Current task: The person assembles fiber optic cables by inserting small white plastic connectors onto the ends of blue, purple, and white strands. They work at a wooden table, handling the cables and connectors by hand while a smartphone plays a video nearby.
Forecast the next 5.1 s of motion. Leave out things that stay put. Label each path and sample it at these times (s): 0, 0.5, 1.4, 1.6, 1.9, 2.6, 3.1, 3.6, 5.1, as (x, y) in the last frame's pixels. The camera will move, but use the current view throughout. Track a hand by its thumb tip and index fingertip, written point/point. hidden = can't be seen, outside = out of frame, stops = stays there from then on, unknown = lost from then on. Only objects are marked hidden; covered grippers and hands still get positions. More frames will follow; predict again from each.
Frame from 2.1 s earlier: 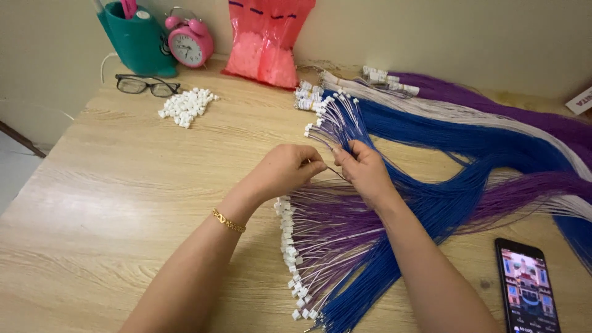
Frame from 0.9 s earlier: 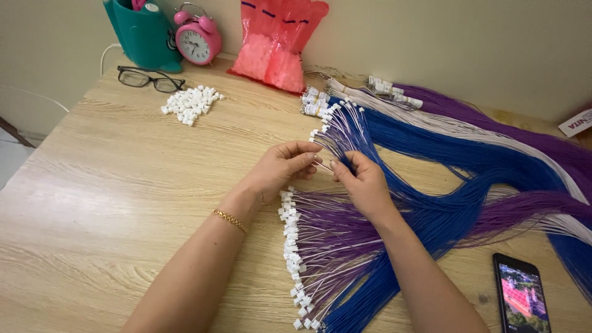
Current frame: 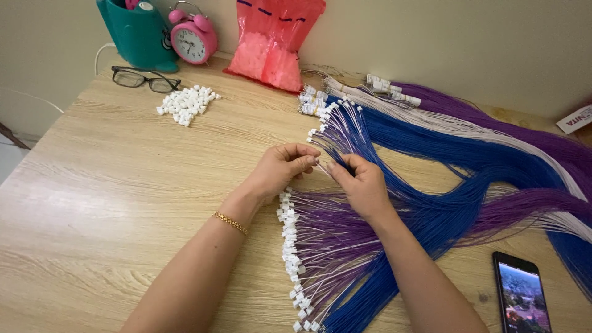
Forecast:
bunch of blue strands: (343, 164) (343, 164) (344, 165) (344, 166) (343, 166) (341, 167) (351, 154) (315, 155) (325, 152)
purple-white cable with connector: (322, 166) (323, 166) (322, 165) (323, 166) (324, 164) (326, 165) (331, 154) hidden hidden
left hand: (315, 161)/(317, 155) (318, 165)/(319, 158) (318, 163)/(319, 156) (320, 164)/(320, 155) (322, 164)/(321, 156) (323, 165)/(324, 157) (318, 157)/(320, 150) (303, 146)/(309, 140) (308, 195)/(296, 191)
right hand: (329, 167)/(329, 169) (332, 168)/(331, 172) (329, 169)/(330, 170) (329, 169)/(332, 172) (328, 169)/(334, 175) (329, 169)/(330, 170) (340, 157)/(342, 162) (310, 161)/(310, 168) (315, 154)/(314, 162)

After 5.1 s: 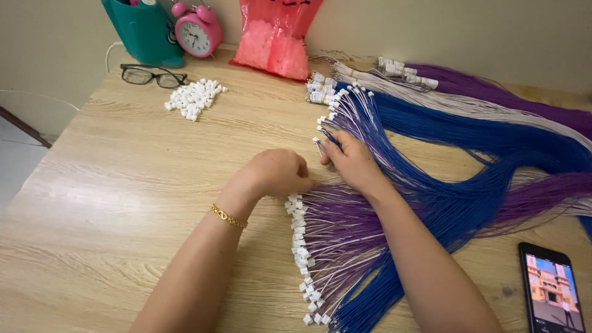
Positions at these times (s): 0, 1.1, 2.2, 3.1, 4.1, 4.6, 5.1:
left hand: (316, 186)/(304, 182) (312, 153)/(318, 145) (315, 150)/(310, 139) (311, 150)/(307, 134) (312, 151)/(311, 137) stops

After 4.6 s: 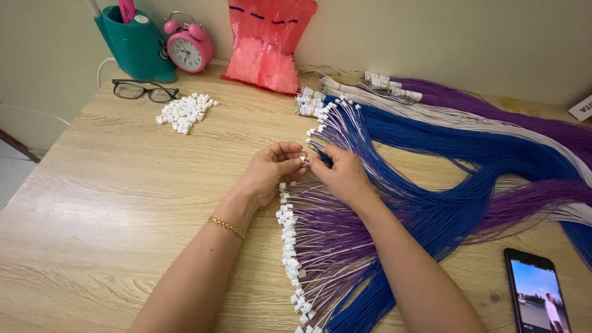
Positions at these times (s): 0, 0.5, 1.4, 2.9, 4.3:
left hand: (301, 162)/(300, 148) (304, 162)/(301, 150) (301, 176)/(299, 167) (306, 167)/(307, 160) (303, 162)/(303, 153)

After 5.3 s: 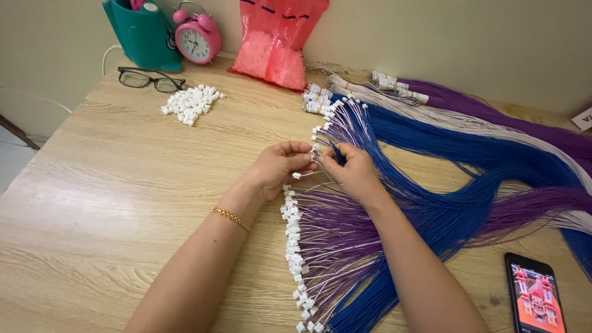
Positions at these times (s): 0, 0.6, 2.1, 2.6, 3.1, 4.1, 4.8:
bunch of blue strands: (339, 156) (334, 151) (323, 175) (330, 157) (327, 154) (323, 156) (334, 151)
right hand: (322, 161)/(324, 160) (323, 154)/(325, 155) (310, 189)/(313, 183) (323, 165)/(325, 163) (324, 162)/(322, 161) (320, 164)/(320, 165) (324, 159)/(324, 161)

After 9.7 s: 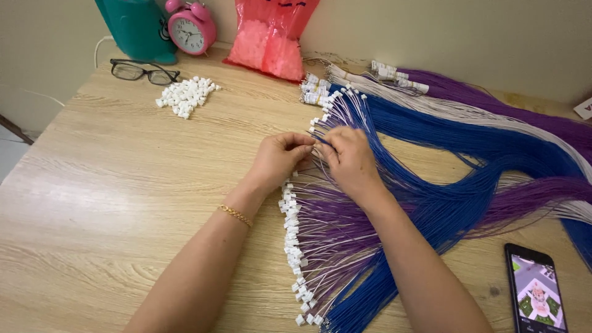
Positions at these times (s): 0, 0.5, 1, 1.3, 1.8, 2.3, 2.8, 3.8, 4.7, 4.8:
bunch of blue strands: (324, 142) (321, 148) (327, 142) (316, 151) (318, 146) (321, 149) (326, 154) (324, 148) (329, 152) (331, 152)
left hand: (311, 149)/(313, 142) (299, 142)/(304, 132) (306, 151)/(314, 137) (297, 122)/(316, 124) (312, 142)/(313, 145) (311, 152)/(310, 153) (291, 181)/(296, 178) (302, 154)/(305, 143) stops
right hand: (320, 145)/(320, 145) (315, 158)/(313, 157) (325, 150)/(319, 150) (319, 159)/(314, 157) (317, 152)/(312, 153) (312, 155)/(311, 154) (312, 159)/(315, 162) (315, 157)/(316, 158) stops

